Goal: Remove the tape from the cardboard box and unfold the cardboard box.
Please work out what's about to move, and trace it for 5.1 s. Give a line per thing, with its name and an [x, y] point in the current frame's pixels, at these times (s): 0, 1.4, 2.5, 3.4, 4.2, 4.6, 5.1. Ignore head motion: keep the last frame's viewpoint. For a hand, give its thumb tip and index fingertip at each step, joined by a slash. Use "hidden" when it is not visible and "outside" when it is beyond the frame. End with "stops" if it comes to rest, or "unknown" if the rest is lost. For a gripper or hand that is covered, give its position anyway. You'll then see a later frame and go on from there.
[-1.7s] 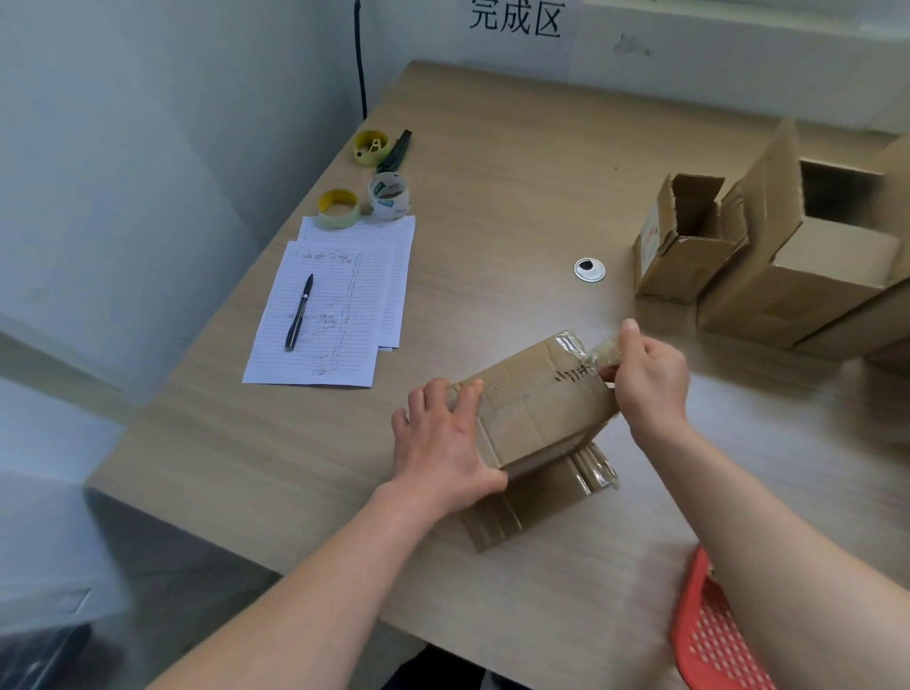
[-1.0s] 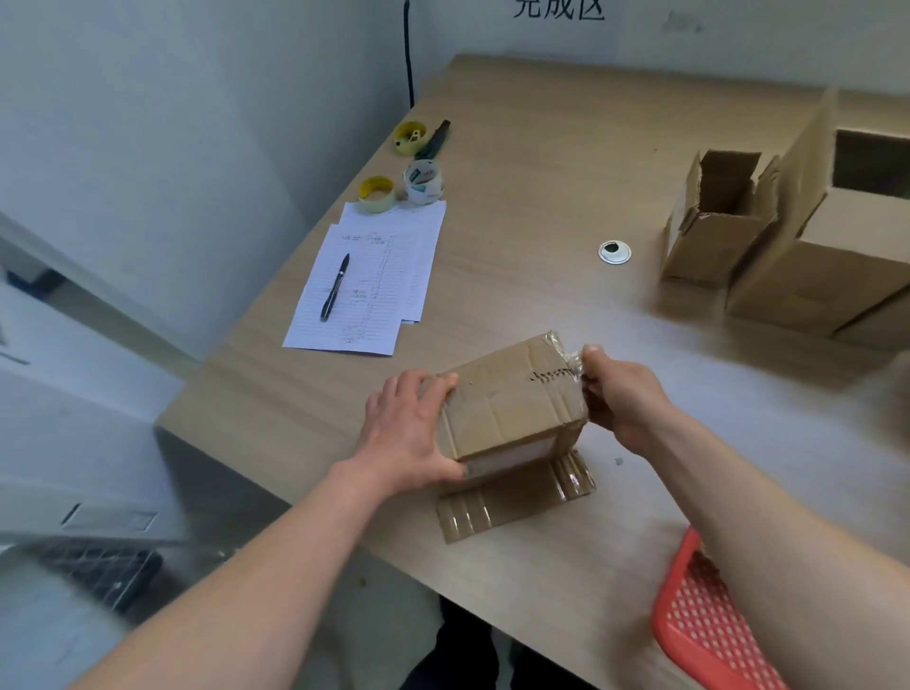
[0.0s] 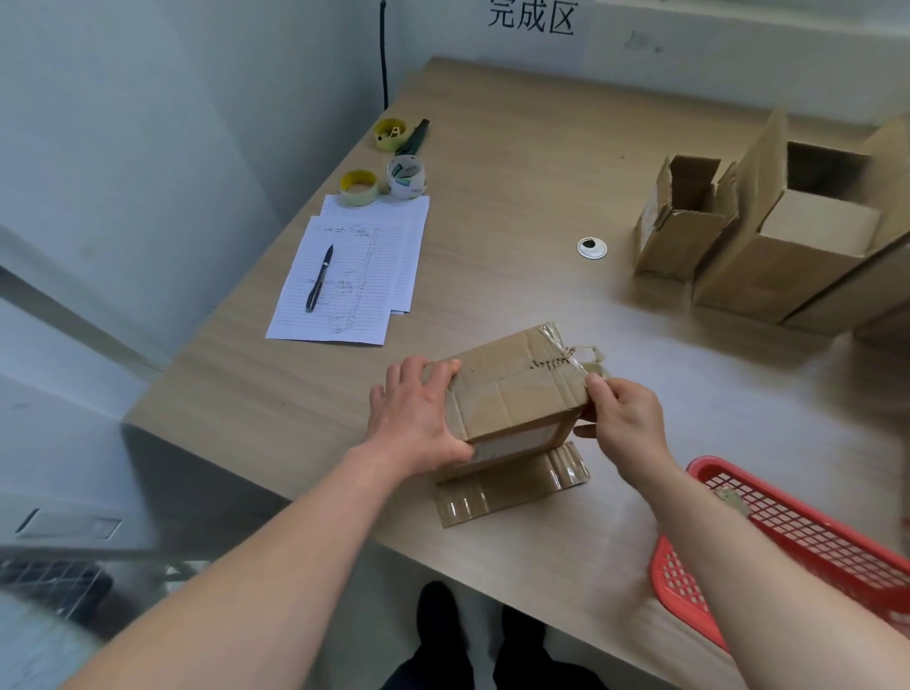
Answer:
crumpled strip of packing tape: [589, 360] [595, 323] [559, 334] hidden hidden hidden hidden
right hand: [593, 374]/[581, 406] [583, 321]/[617, 333] [530, 338]/[579, 347] [561, 316]/[580, 355] [587, 317]/[556, 295] [549, 328]/[558, 334] [560, 313]/[563, 345]

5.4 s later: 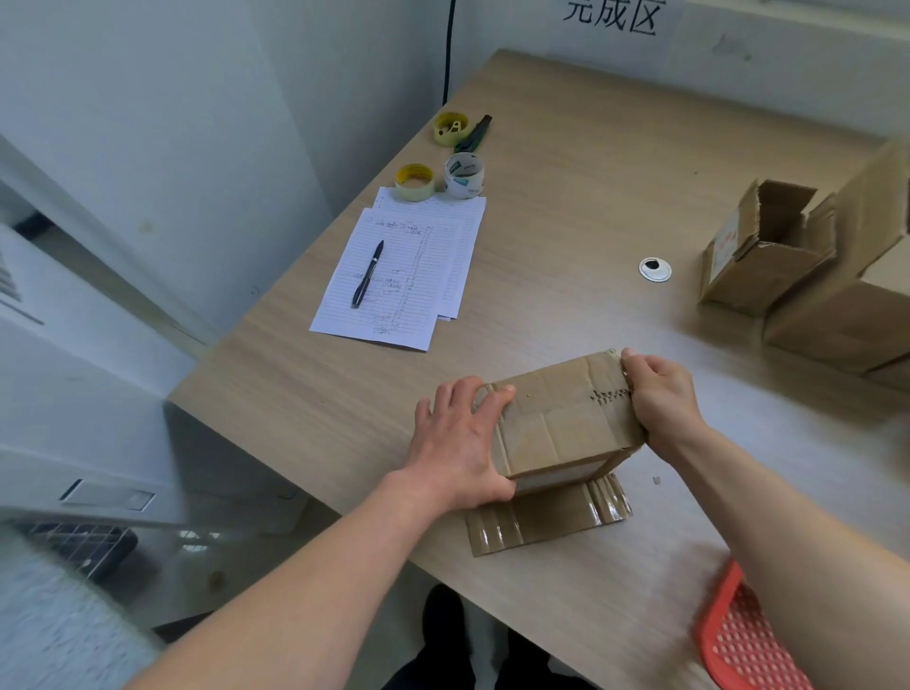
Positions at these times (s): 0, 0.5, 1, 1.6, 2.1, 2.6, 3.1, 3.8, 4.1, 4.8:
brown cardboard box with zigzag seam: [560, 438] [559, 441] [547, 446] [521, 431] [514, 397] [511, 404] [511, 404] [511, 404] [516, 404] [525, 408]
crumpled strip of packing tape: hidden hidden hidden [624, 403] [608, 450] [601, 447] [609, 462] [621, 483] [626, 493] [610, 463]
left hand: [512, 483]/[507, 384] [513, 482]/[508, 384] [490, 472]/[502, 374] [473, 399]/[504, 344] [555, 438]/[554, 380] [561, 442]/[558, 383] [562, 446]/[558, 385] [562, 446]/[558, 385] [561, 446]/[558, 385] [572, 482]/[559, 386]
right hand: [630, 344]/[617, 379] [646, 372]/[654, 417] [633, 389]/[614, 412] [625, 408]/[608, 436] [612, 451]/[600, 469] [606, 446]/[605, 439] [609, 436]/[612, 444] [609, 442]/[610, 443] [637, 450]/[627, 468] [606, 450]/[604, 475]

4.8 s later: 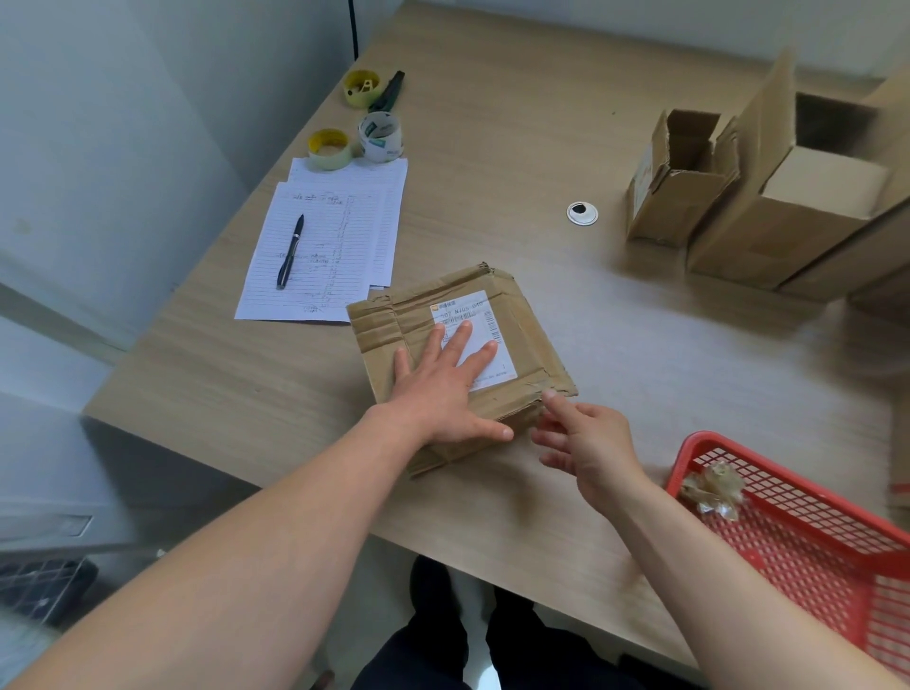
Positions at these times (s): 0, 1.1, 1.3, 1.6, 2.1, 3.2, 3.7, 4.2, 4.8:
brown cardboard box with zigzag seam: [461, 363] [464, 334] [445, 344] [469, 402] [482, 408] [484, 413] [483, 419] stops
crumpled strip of packing tape: [546, 403] [574, 298] [544, 297] [555, 346] [585, 363] [578, 328] [560, 317] [552, 342] [552, 349]
left hand: [512, 427]/[492, 337] [480, 362]/[451, 276] [458, 412]/[460, 303] [473, 447]/[493, 351] [485, 467]/[516, 377] [483, 479]/[515, 389] [484, 472]/[515, 386] [483, 475]/[514, 389] [484, 481]/[520, 397]
right hand: [542, 391]/[542, 415] [587, 275]/[600, 289] [540, 267]/[549, 278] [546, 308]/[548, 314] [553, 353]/[556, 342] [591, 335]/[566, 332] [554, 367]/[558, 334] [552, 341]/[557, 349] [548, 359]/[551, 349]

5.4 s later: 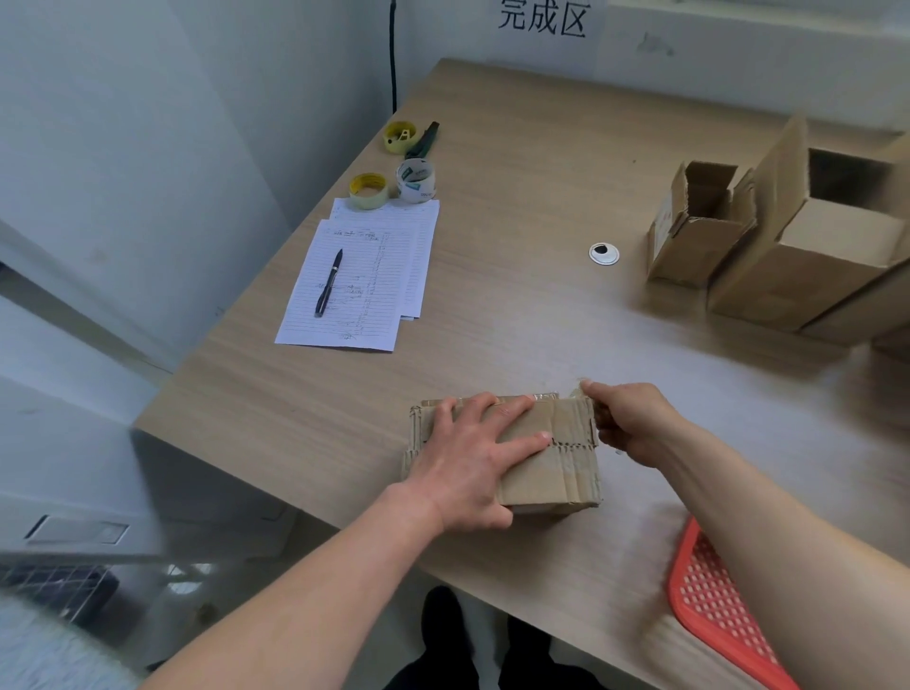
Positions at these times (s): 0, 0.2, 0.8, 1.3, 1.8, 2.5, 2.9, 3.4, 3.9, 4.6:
brown cardboard box with zigzag seam: [508, 454] [510, 452] [629, 455] [625, 457] [625, 454] [624, 456] [568, 423] [474, 400] [473, 413] [473, 425]
crumpled strip of packing tape: [586, 390] [617, 401] [750, 530] hidden hidden [737, 532] stops
left hand: [507, 509]/[546, 429] [511, 507]/[549, 428] [622, 512]/[671, 439] [615, 514]/[664, 442] [621, 511]/[671, 440] [618, 509]/[669, 434] [550, 433]/[507, 363] [420, 439]/[424, 358] [449, 418]/[376, 365] [388, 524]/[410, 445]
right hand: [579, 384]/[590, 403] [627, 397]/[626, 401] [764, 502]/[794, 516] [703, 521]/[705, 524] [718, 541]/[712, 513] [769, 537]/[780, 523] [674, 421]/[653, 438] [543, 450]/[531, 399] [492, 418]/[537, 364] [586, 405]/[571, 423]

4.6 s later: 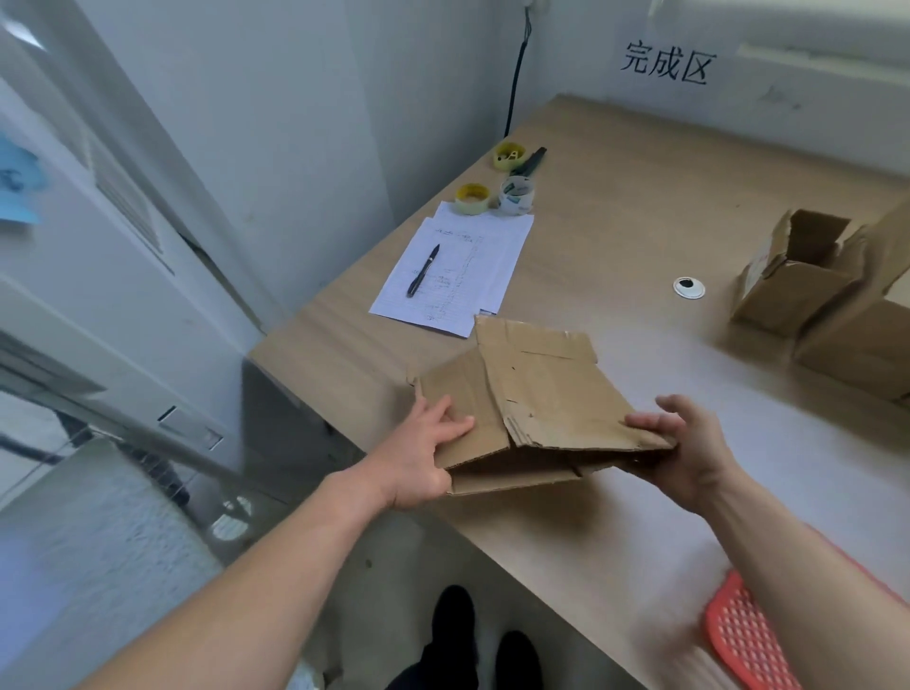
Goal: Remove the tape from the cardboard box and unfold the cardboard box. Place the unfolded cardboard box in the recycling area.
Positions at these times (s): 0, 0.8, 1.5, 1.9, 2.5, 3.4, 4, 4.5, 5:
brown cardboard box with zigzag seam: [533, 405] [525, 474] [535, 487] [524, 484] [467, 478] outside outside outside outside
left hand: [442, 470]/[473, 411] [459, 446]/[466, 412] [483, 453]/[474, 405] [488, 527]/[493, 464] [381, 529]/[352, 494] outside outside outside outside
right hand: [644, 411]/[626, 426] [607, 521]/[630, 458] [617, 520]/[635, 458] [591, 478]/[630, 453] [543, 445]/[562, 460] outside outside outside outside

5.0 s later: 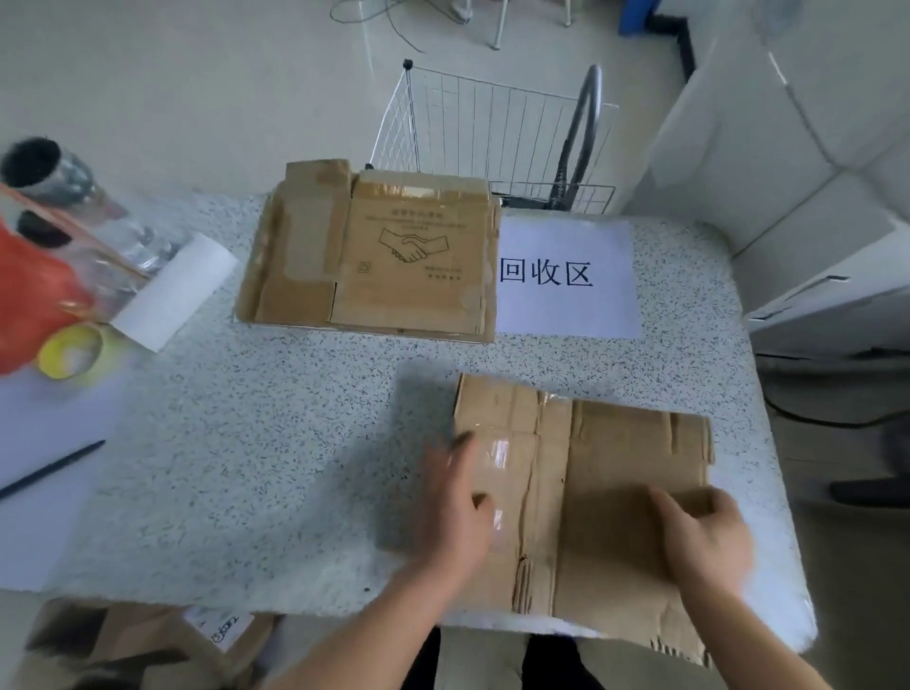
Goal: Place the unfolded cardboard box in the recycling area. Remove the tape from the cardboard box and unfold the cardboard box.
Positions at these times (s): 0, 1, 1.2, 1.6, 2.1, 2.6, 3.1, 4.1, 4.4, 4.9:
brown cardboard box with zigzag seam: [576, 512] [402, 269] [403, 269] [397, 260] [397, 260] [397, 260] hidden hidden hidden hidden
left hand: [483, 493]/[476, 425] [363, 256]/[354, 216] [364, 258]/[354, 219] [373, 256]/[362, 223] [655, 397]/[646, 347] outside outside unknown
right hand: [655, 489]/[687, 496] [397, 256]/[423, 221] [397, 254]/[422, 221] [425, 259]/[435, 231] [695, 421]/[723, 386] outside outside unknown

